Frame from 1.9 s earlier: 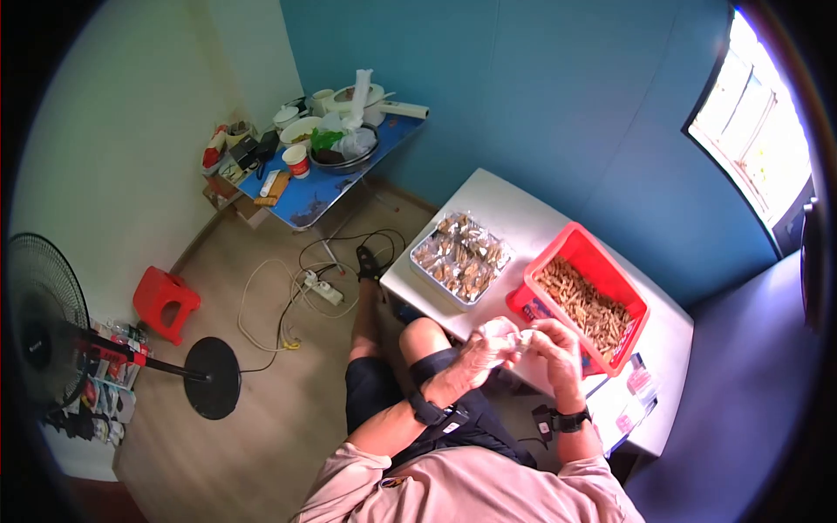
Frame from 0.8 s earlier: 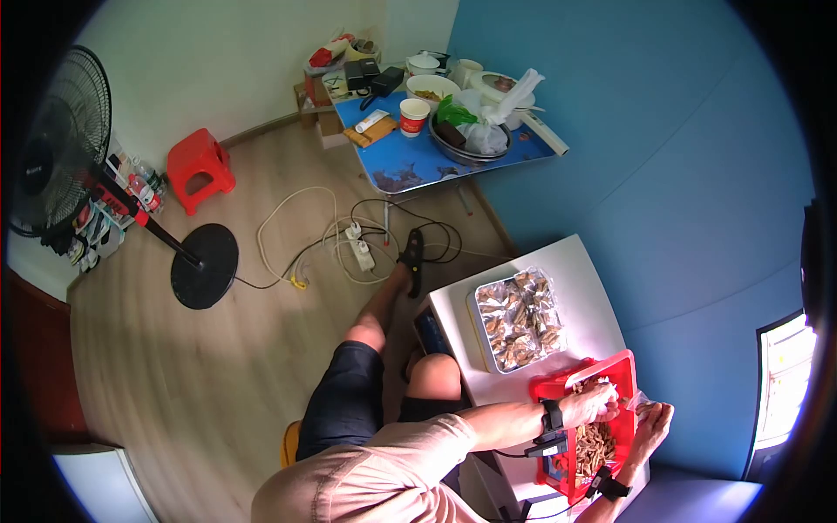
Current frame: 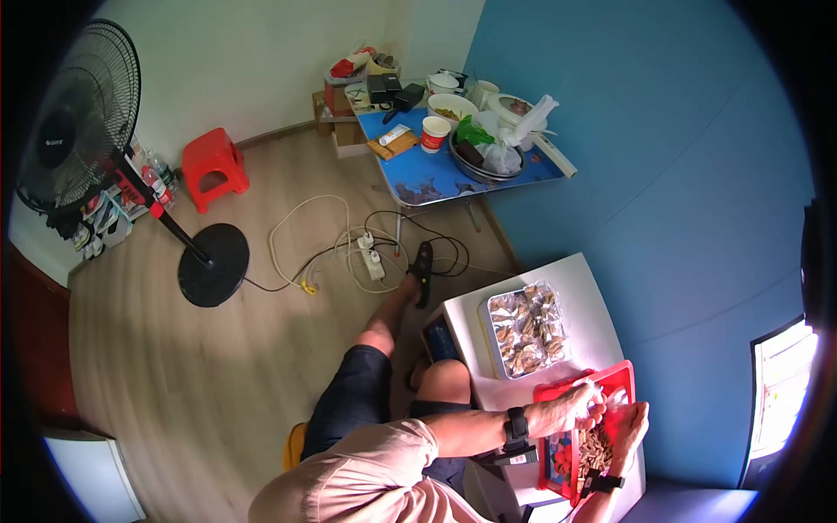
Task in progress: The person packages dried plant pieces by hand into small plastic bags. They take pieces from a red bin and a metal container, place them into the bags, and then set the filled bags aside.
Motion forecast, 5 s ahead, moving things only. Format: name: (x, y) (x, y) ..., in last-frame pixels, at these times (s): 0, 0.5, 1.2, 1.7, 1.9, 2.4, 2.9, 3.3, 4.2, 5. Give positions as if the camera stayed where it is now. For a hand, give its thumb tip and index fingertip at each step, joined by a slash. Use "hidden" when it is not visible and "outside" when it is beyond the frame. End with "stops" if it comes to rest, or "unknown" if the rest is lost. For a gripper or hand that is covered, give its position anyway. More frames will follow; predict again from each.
stack of empty small plastic bags: (587, 391) (562, 391) (524, 403) (458, 448) (456, 447) (454, 437) (459, 395) (456, 381) (460, 365) (430, 414)
small clear plastic bag: hidden hidden (605, 435) (474, 428) hidden hidden hidden hidden hidden hidden
small clear plastic bag: hidden hidden hidden hidden hidden hidden (531, 355) (526, 349) (539, 364) (456, 422)
left hand: (599, 396)/(602, 400) (571, 383)/(578, 399) (546, 386)/(547, 414) (482, 432)/(481, 445) (473, 449)/(468, 456) (468, 442)/(476, 450) (456, 419)/(481, 406) (456, 401)/(475, 394) (474, 376)/(481, 375) (453, 427)/(448, 427)
right hand: (633, 405)/(629, 411) (617, 413)/(617, 414) (609, 427)/(607, 429) (487, 428)/(487, 421) (480, 432)/(481, 423) (468, 429)/(475, 415) (525, 358)/(541, 345) (516, 355)/(536, 347) (549, 369)/(547, 360) (473, 427)/(480, 412)

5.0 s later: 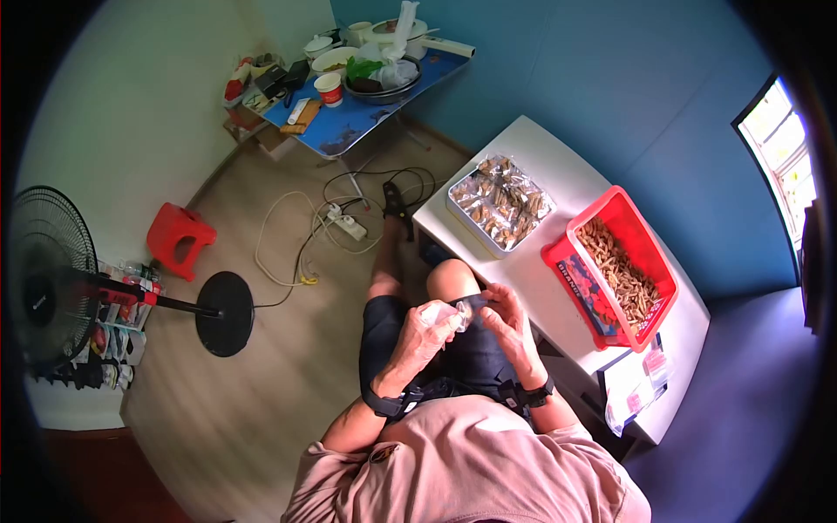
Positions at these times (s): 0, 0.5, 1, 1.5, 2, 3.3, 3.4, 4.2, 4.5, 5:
stack of empty small plastic bags: (435, 315) (453, 325) (459, 313) (542, 265) (569, 250) (424, 356) (429, 355) (448, 302) (445, 300) (442, 296)
small clear plastic bag: (467, 312) (480, 327) (489, 315) (574, 283) (627, 229) hidden hidden hidden hidden hidden
left hand: (461, 317)/(461, 321) (481, 333)/(477, 333) (481, 319)/(479, 325) (565, 275)/(560, 276) (585, 249)/(584, 253) (431, 333)/(442, 339) (446, 350)/(449, 354) (457, 318)/(471, 306) (453, 316)/(467, 308) (459, 297)/(464, 303)
right hand: (486, 310)/(488, 294) (483, 330)/(485, 336) (505, 317)/(502, 318) (593, 281)/(588, 282) (636, 225)/(638, 226) (431, 329)/(426, 323) (442, 334)/(439, 324) (528, 232)/(546, 220) (528, 225)/(535, 223) (532, 223)/(533, 225)

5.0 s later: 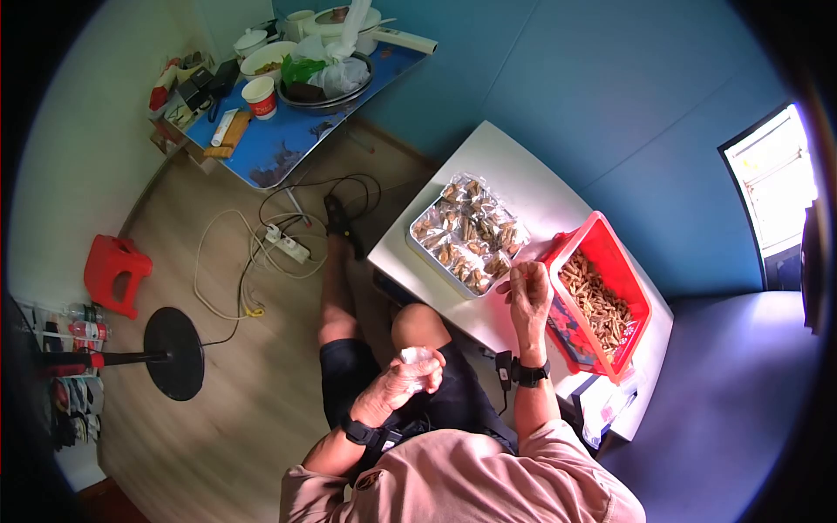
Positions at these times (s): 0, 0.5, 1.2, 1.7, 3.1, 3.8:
stack of empty small plastic bags: (416, 360) (385, 403) (397, 411) (403, 416) (472, 371) (607, 268)
small clear plastic bag: (509, 285) (427, 419) (432, 428) hidden (510, 375) (633, 288)
left hand: (435, 361)/(440, 364) (414, 411)/(411, 400) (426, 433)/(421, 433) (429, 419)/(423, 422) (496, 386)/(497, 372) (585, 286)/(596, 271)
right hand: (513, 270)/(513, 272) (436, 404)/(440, 402) (427, 422)/(427, 418) (427, 410)/(430, 411) (532, 366)/(523, 370) (651, 281)/(641, 284)

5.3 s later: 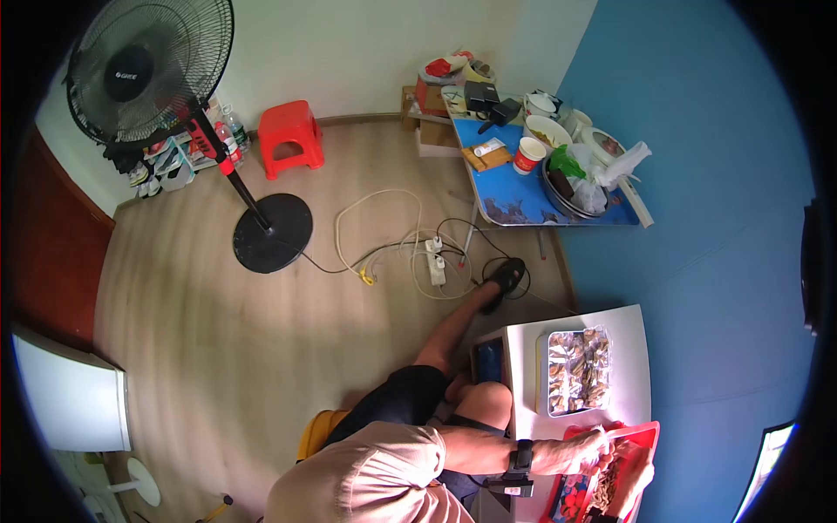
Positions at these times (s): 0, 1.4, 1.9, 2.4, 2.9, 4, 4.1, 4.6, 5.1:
stack of empty small plastic bags: (595, 442) (560, 436) (519, 470) (479, 471) (506, 432) (498, 412) (498, 412) (510, 395) (492, 414)
small clear plastic bag: hidden (638, 463) (538, 478) hidden hidden hidden hidden hidden hidden
small clear plastic bag: hidden hidden hidden hidden hidden (595, 392) (595, 391) (606, 399) (519, 440)
left hand: (611, 442)/(610, 451) (569, 428)/(571, 453) (549, 447)/(549, 476) (498, 468)/(497, 473) (509, 446)/(528, 446) (504, 422)/(518, 424) (504, 421)/(517, 424) (522, 407)/(529, 406) (511, 430)/(509, 433)
right hand: (628, 451)/(629, 457) (653, 467)/(645, 473) (558, 484)/(562, 479) (507, 464)/(511, 455) (572, 418)/(574, 411) (595, 402)/(601, 399) (596, 403)/(602, 402) (612, 408)/(602, 407) (534, 450)/(514, 454)

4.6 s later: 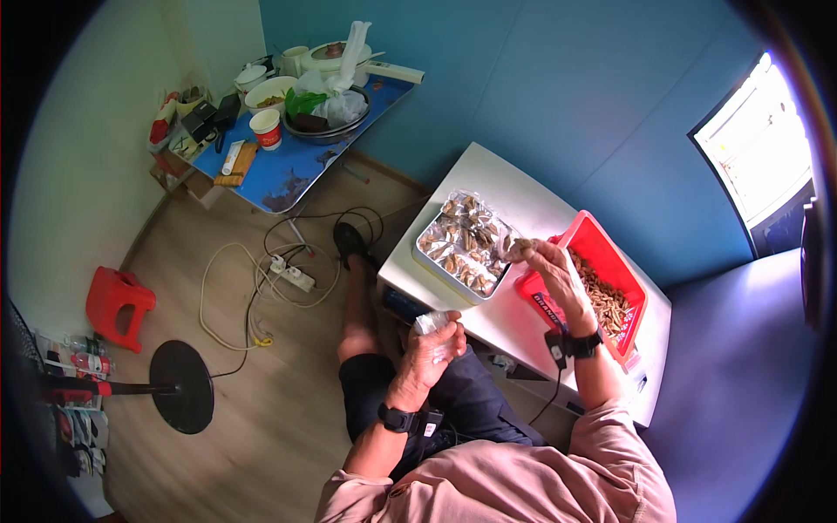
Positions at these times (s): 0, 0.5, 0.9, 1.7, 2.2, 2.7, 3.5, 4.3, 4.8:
stack of empty small plastic bags: (433, 327) (433, 362) (445, 376) (470, 384) (471, 380) (478, 358) (575, 271) (504, 313) (449, 421)
small clear plastic bag: (514, 250) (478, 354) (482, 372) (495, 379) (497, 375) (511, 358) (618, 251) (588, 264) (447, 401)
left hand: (451, 326)/(458, 317) (460, 358)/(464, 357) (473, 377)/(470, 384) (501, 389)/(494, 394) (499, 386)/(491, 390) (506, 363)/(500, 361) (589, 270)/(590, 270) (516, 304)/(529, 310) (431, 377)/(465, 389)
right hand: (526, 252)/(517, 257) (498, 348)/(488, 366) (500, 357)/(490, 350) (507, 382)/(499, 386) (506, 377)/(502, 386) (529, 347)/(516, 342) (634, 245)/(629, 249) (605, 256)/(606, 264) (462, 396)/(459, 390)

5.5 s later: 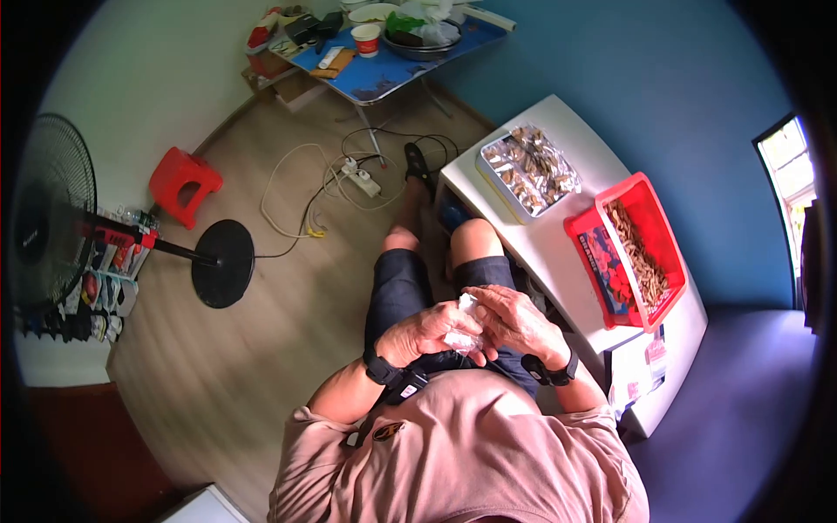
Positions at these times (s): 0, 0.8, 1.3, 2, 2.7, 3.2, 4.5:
stack of empty small plastic bags: (463, 327) (572, 340) (596, 356) (597, 362) (613, 420) (620, 413) (575, 342)
larger clear plastic bag: (617, 398) (617, 398) (617, 398) (617, 398) (617, 398) (624, 399) (580, 321)
left hand: (480, 327)/(497, 334) (578, 344)/(599, 336) (605, 354)/(614, 354) (593, 362)/(590, 362) (626, 393)/(640, 384) (626, 396)/(626, 390) (583, 325)/(585, 321)
right hand: (480, 311)/(472, 289) (588, 341)/(596, 321) (608, 362)/(604, 350) (599, 370)/(596, 374) (615, 426)/(612, 421) (619, 419)/(614, 417) (586, 343)/(579, 349)

